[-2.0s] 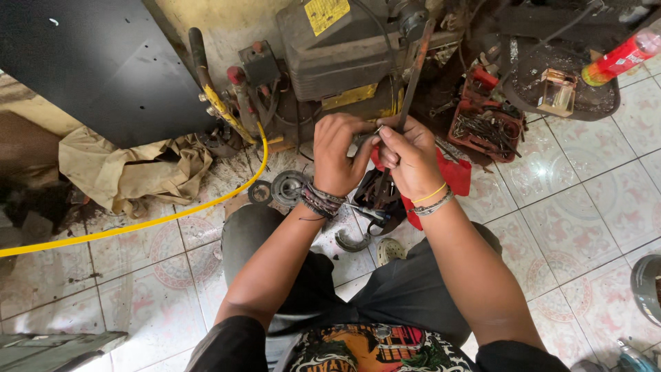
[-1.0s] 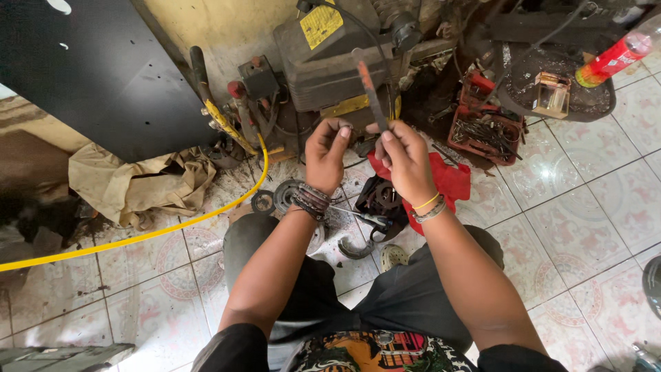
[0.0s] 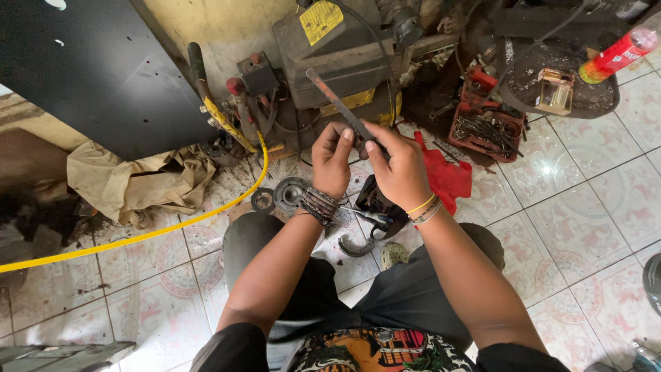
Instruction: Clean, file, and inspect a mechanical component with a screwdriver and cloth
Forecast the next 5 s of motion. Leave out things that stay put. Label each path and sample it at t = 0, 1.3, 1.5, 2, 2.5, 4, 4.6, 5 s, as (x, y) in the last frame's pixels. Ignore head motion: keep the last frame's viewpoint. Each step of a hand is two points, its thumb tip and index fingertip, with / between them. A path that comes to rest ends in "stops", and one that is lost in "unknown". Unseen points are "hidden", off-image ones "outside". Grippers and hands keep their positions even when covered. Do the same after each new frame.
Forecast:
hacksaw blade with orange paint: (346, 113) (352, 110) (355, 109) (355, 111) (374, 93) (346, 111) (355, 107) (347, 115)
left hand: (349, 128)/(359, 141) (352, 132)/(359, 142) (359, 134)/(363, 145) (357, 135)/(361, 145) (347, 128)/(356, 128) (355, 131)/(359, 138) (348, 127)/(353, 132) (343, 124)/(347, 129)
right hand: (369, 139)/(359, 122) (371, 143)/(363, 121) (373, 142)/(365, 119) (371, 142)/(364, 121) (385, 134)/(381, 108) (380, 142)/(366, 124) (383, 142)/(374, 119) (381, 144)/(365, 124)

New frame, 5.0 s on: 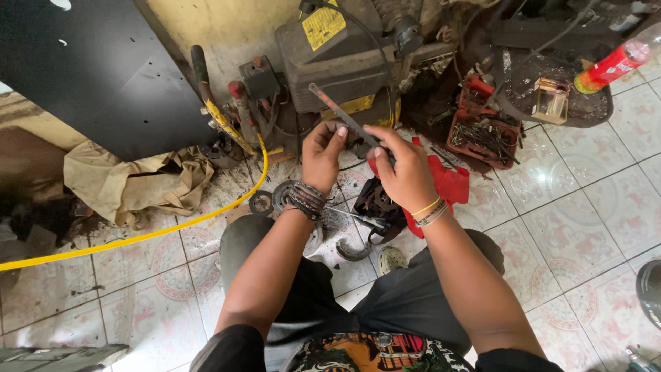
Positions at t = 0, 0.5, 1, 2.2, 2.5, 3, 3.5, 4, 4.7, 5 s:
hacksaw blade with orange paint: (347, 119) (349, 120) (352, 118) (354, 117) (367, 105) (351, 114) (348, 117) (348, 116) (346, 119) (345, 121)
small dark metal part: (352, 137) (356, 140) (354, 138) (366, 147) (367, 143) (365, 145) (364, 142) (367, 147) (360, 144) (359, 145)
left hand: (343, 128)/(347, 133) (345, 129)/(349, 135) (342, 130)/(347, 135) (364, 145)/(365, 148) (360, 140)/(363, 140) (361, 142)/(363, 142) (361, 142)/(363, 144) (366, 146)/(367, 147) (346, 132)/(351, 138) (345, 133)/(350, 138)
right hand: (380, 148)/(365, 129) (381, 148)/(362, 128) (383, 146)/(366, 125) (380, 145)/(365, 123) (387, 144)/(381, 125) (380, 144)/(373, 131) stops

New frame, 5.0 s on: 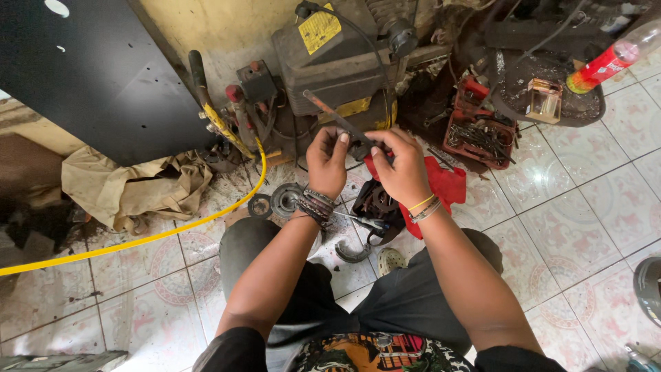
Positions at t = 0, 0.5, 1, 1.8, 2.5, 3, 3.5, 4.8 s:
left hand: (342, 134)/(348, 139) (352, 140)/(356, 144) (357, 141)/(360, 143) (361, 144)/(362, 148) (348, 138)/(353, 141) (344, 136)/(349, 140) (346, 136)/(350, 141) (340, 132)/(345, 135)

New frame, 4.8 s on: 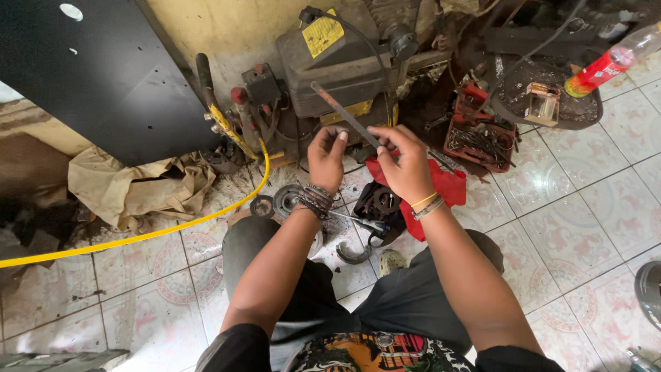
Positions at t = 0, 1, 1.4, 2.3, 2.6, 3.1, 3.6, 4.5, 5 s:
hacksaw blade with orange paint: (349, 119) (342, 124) (346, 120) (356, 111) (353, 112) (350, 119) (342, 122) (352, 133) (418, 192)
small dark metal part: (349, 137) (358, 150) (363, 153) (365, 150) (363, 150) (360, 151) (359, 150) (364, 165) (385, 202)
left hand: (343, 132)/(347, 135) (348, 140)/(350, 143) (357, 146)/(359, 148) (363, 147)/(363, 145) (362, 147)/(360, 146) (350, 141)/(350, 142) (350, 140)/(349, 142) (376, 177)/(372, 172) (387, 213)/(383, 210)
right hand: (380, 148)/(369, 129) (377, 152)/(361, 135) (377, 148)/(366, 128) (373, 144)/(371, 133) (373, 146)/(370, 137) (373, 150)/(368, 140) (373, 146)/(364, 137) (377, 148)/(372, 141) (423, 194)/(417, 191)

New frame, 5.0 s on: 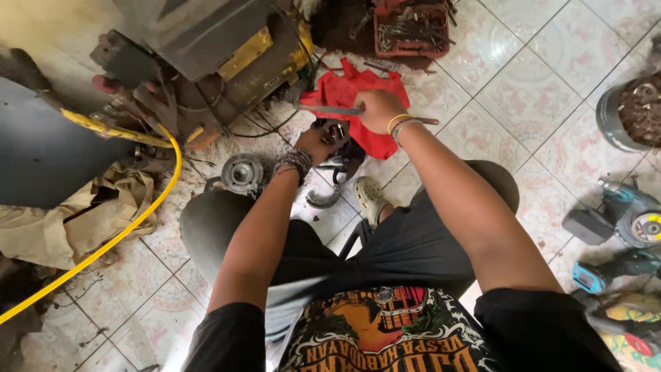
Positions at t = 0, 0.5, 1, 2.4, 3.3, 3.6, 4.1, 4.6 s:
hacksaw blade with orange paint: (356, 112) (362, 143) hidden hidden hidden hidden hidden hidden
small dark metal part: (330, 134) hidden hidden hidden hidden (289, 53) (354, 25) (338, 56)
silver carburetor body: hidden (261, 195) (261, 195) (253, 194) (256, 165) (273, 88) (314, 56) (308, 77)
left hand: (337, 145)/(333, 144) (325, 156)/(316, 154) (306, 176)/(301, 176) (272, 198)/(242, 189) (274, 173)/(246, 164) (291, 100)/(257, 82) (327, 80)/(304, 25) (320, 103)/(300, 44)
right hand: (362, 112)/(356, 110) (374, 144)/(373, 145) (357, 147)/(360, 144) (280, 175)/(282, 176) (284, 142)/(285, 144) (288, 51)/(289, 52) (356, 22)/(352, 13) (337, 59)/(331, 51)

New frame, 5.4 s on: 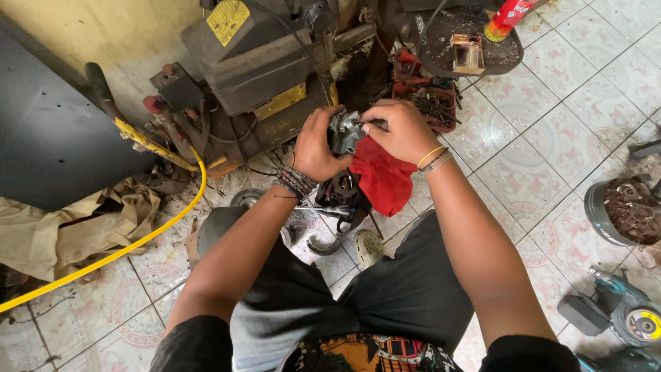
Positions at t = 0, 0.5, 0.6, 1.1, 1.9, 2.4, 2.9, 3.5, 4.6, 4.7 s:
small dark metal part: (372, 124) (377, 123) (378, 122) (372, 127) (360, 131) stops
left hand: (349, 154)/(343, 106) (357, 155)/(352, 109) (355, 155)/(350, 111) (354, 158)/(346, 116) (341, 161)/(328, 118) stops
right hand: (367, 127)/(362, 122) (372, 130)/(370, 123) (372, 130)/(371, 123) (364, 133)/(366, 126) (354, 138)/(350, 130) (357, 135)/(352, 129) (359, 134)/(354, 129) (357, 134)/(353, 124) stops

